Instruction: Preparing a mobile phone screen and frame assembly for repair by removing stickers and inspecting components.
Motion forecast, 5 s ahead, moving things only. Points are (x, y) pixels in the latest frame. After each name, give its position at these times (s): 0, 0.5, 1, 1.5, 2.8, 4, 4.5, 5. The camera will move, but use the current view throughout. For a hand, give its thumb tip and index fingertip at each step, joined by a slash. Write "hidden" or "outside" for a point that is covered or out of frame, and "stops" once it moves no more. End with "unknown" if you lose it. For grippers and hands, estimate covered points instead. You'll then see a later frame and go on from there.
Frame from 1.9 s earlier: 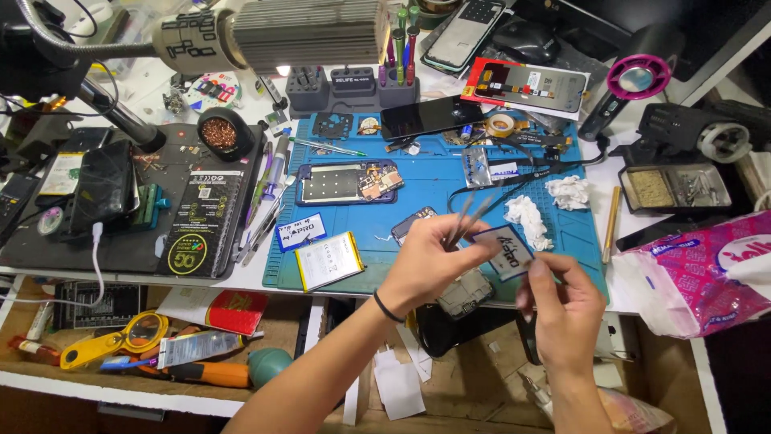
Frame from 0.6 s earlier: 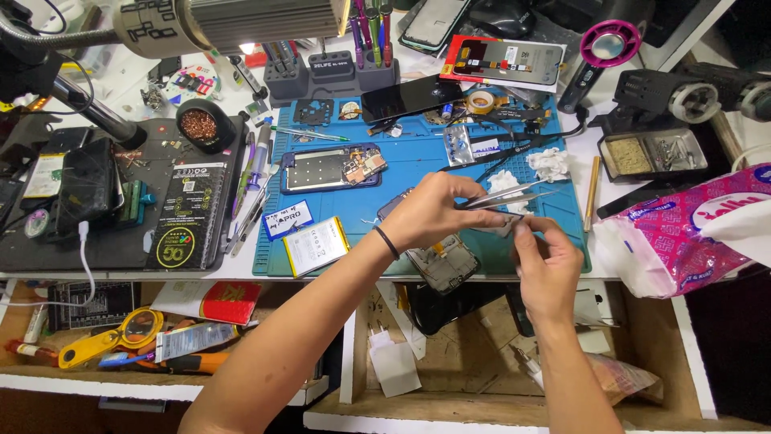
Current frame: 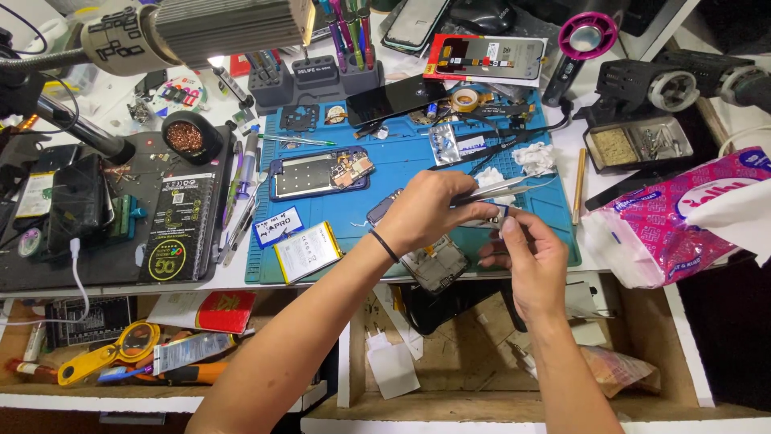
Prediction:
curved metal tweezers: (500, 189) (509, 184) (489, 194) (480, 187) (481, 191) (486, 184) (488, 193) (498, 204)
left hand: (493, 209)/(476, 206) (498, 202)/(467, 198) (473, 218)/(469, 209) (481, 214)/(473, 209) (477, 217)/(478, 209) (494, 208)/(471, 213) (487, 220)/(480, 211) (500, 233)/(490, 211)
right hand: (508, 220)/(500, 217) (488, 231)/(487, 219) (487, 232)/(496, 224) (504, 225)/(518, 206) (506, 230)/(507, 210) (504, 226)/(502, 210) (507, 227)/(503, 214) (514, 228)/(516, 215)

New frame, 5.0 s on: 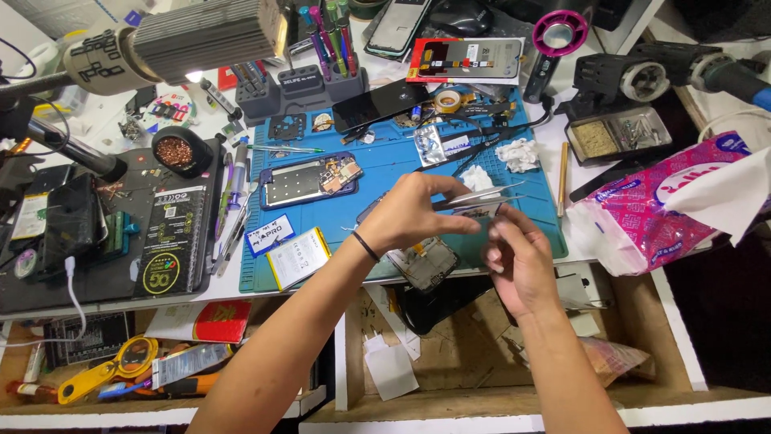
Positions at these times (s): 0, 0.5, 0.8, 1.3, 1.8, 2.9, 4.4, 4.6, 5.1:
white APRO packet with blue border: (477, 211) (476, 212) (480, 211) (475, 201) (455, 171) (459, 206) (450, 196) stops
curved metal tweezers: (478, 199) (494, 177) (494, 188) (486, 169) (456, 134) (463, 182) (498, 250) (484, 213) (461, 217)
small gold flex cable: hidden hidden hidden hidden hidden (498, 232) hidden hidden (452, 263)
left hand: (482, 227)/(471, 207) (489, 200)/(465, 200) (484, 212)/(469, 204) (484, 199)/(468, 196) (460, 166)/(446, 170) (461, 213)/(451, 186) (477, 252)/(473, 235) (469, 226)/(471, 206) (454, 243)/(452, 247)
right hand: (498, 222)/(498, 209) (485, 220)/(488, 217) (493, 220)/(492, 217) (487, 224)/(489, 219) (476, 229)/(478, 224) (506, 215)/(488, 216) (495, 220)/(485, 231) (487, 232)/(479, 242) (456, 253)/(462, 266)

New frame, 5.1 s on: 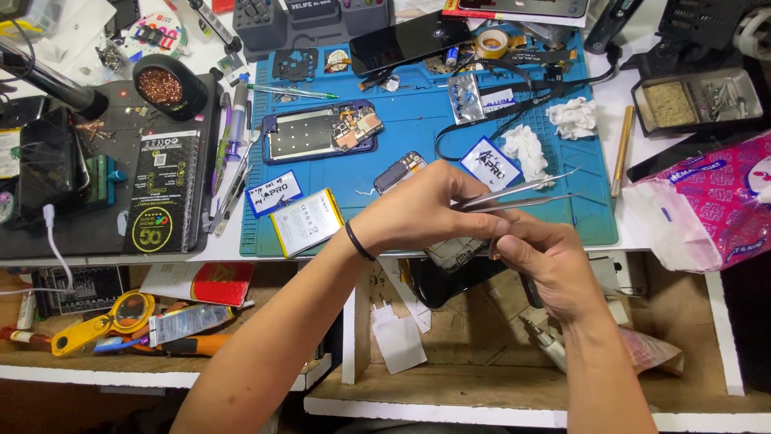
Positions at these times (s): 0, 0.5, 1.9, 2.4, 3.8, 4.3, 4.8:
curved metal tweezers: (514, 197) (516, 207) (436, 167) (441, 181) hidden hidden hidden
small gold flex cable: (493, 248) (491, 258) (496, 220) (491, 234) (472, 213) (469, 204) (469, 205)
left hand: (503, 229)/(498, 231) (498, 239)/(491, 243) (473, 200)/(475, 200) (472, 219)/(474, 217) (488, 351)/(490, 357) (453, 320)/(483, 349) (457, 321)/(481, 346)
right hand: (495, 236)/(500, 251) (487, 249)/(494, 261) (536, 217)/(513, 229) (520, 222)/(505, 234) (482, 217)/(485, 227) (481, 205)/(482, 213) (480, 205)/(481, 215)

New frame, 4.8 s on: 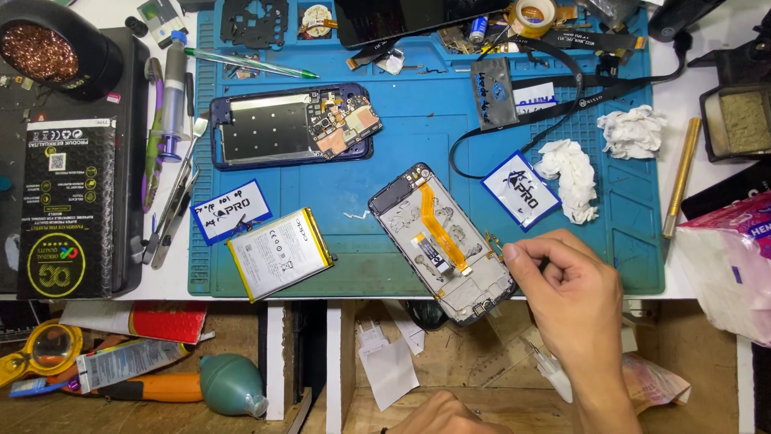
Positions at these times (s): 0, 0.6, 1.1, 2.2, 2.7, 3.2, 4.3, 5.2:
small gold flex cable: (495, 246) (494, 246) (498, 246) (493, 250) (501, 250) (509, 252) (524, 257) (503, 251)
left hand: (484, 416)/outside (474, 416)/outside (475, 431)/(497, 432) outside (476, 430)/outside outside/(482, 429) outside/(480, 427) outside/(473, 433)
right hand: (511, 249)/(510, 260) (509, 248)/(509, 262) (509, 253)/(508, 262) (507, 251)/(508, 262) (512, 252)/(512, 261) (521, 254)/(518, 263) (538, 255)/(534, 271) (514, 252)/(514, 265)

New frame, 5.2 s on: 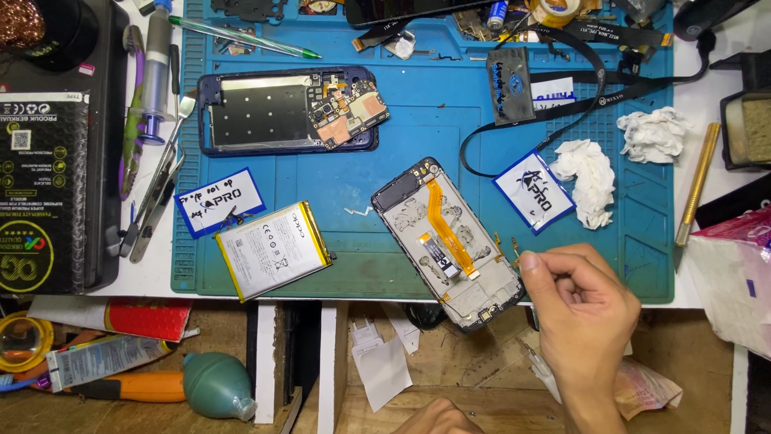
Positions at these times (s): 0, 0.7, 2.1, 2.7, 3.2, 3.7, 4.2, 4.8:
small gold flex cable: (516, 253) (522, 248) (582, 263) (585, 314) hidden hidden hidden hidden
left hand: outside (502, 431)/outside (287, 222)/(288, 203) (593, 325)/(589, 307) (585, 200)/(577, 192) (582, 204)/(586, 185) (436, 372)/(435, 349) (460, 363)/(459, 321)
right hand: (528, 254)/(527, 268) (543, 252)/(541, 263) (597, 272)/(593, 267) (581, 308)/(579, 302) (675, 296)/(666, 258) (603, 286)/(606, 260) (564, 308)/(548, 286) (561, 305)/(537, 285)

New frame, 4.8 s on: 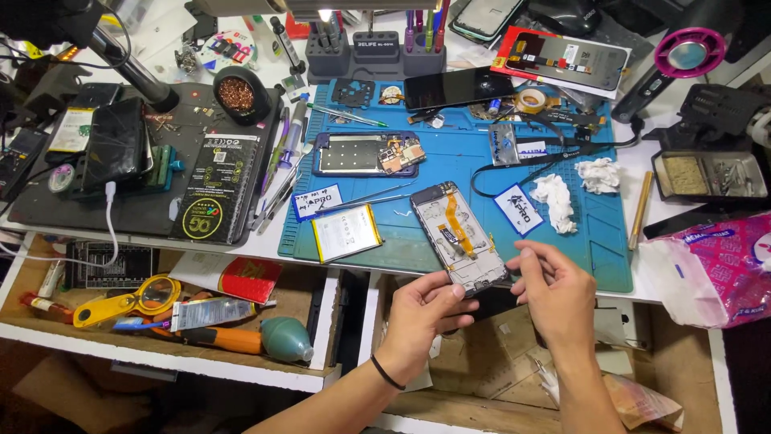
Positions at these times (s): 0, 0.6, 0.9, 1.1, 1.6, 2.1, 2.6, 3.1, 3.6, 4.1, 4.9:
phone screen and frame assembly with orange ribbon cable: (459, 239) (483, 283) (478, 265) (489, 257) (501, 258) (499, 257) (489, 263) (484, 270) (492, 263) (487, 268) (481, 270)
left hand: (461, 289)/(463, 275) (438, 326)/(454, 319) (421, 291)/(433, 266) (446, 300)/(443, 261) (477, 289)/(479, 258) (476, 288)/(477, 258) (457, 315)/(470, 269) (474, 321)/(481, 270) (472, 315)/(463, 283) (474, 303)/(474, 276) (473, 307)/(455, 275)
right hand: (525, 252)/(513, 246) (532, 260)/(489, 251) (500, 278)/(486, 260) (503, 276)/(494, 253) (504, 280)/(506, 240) (498, 279)/(496, 245) (512, 274)/(499, 252) (510, 273)/(491, 258) (509, 279)/(498, 255) (501, 289)/(490, 259) (494, 289)/(487, 265)

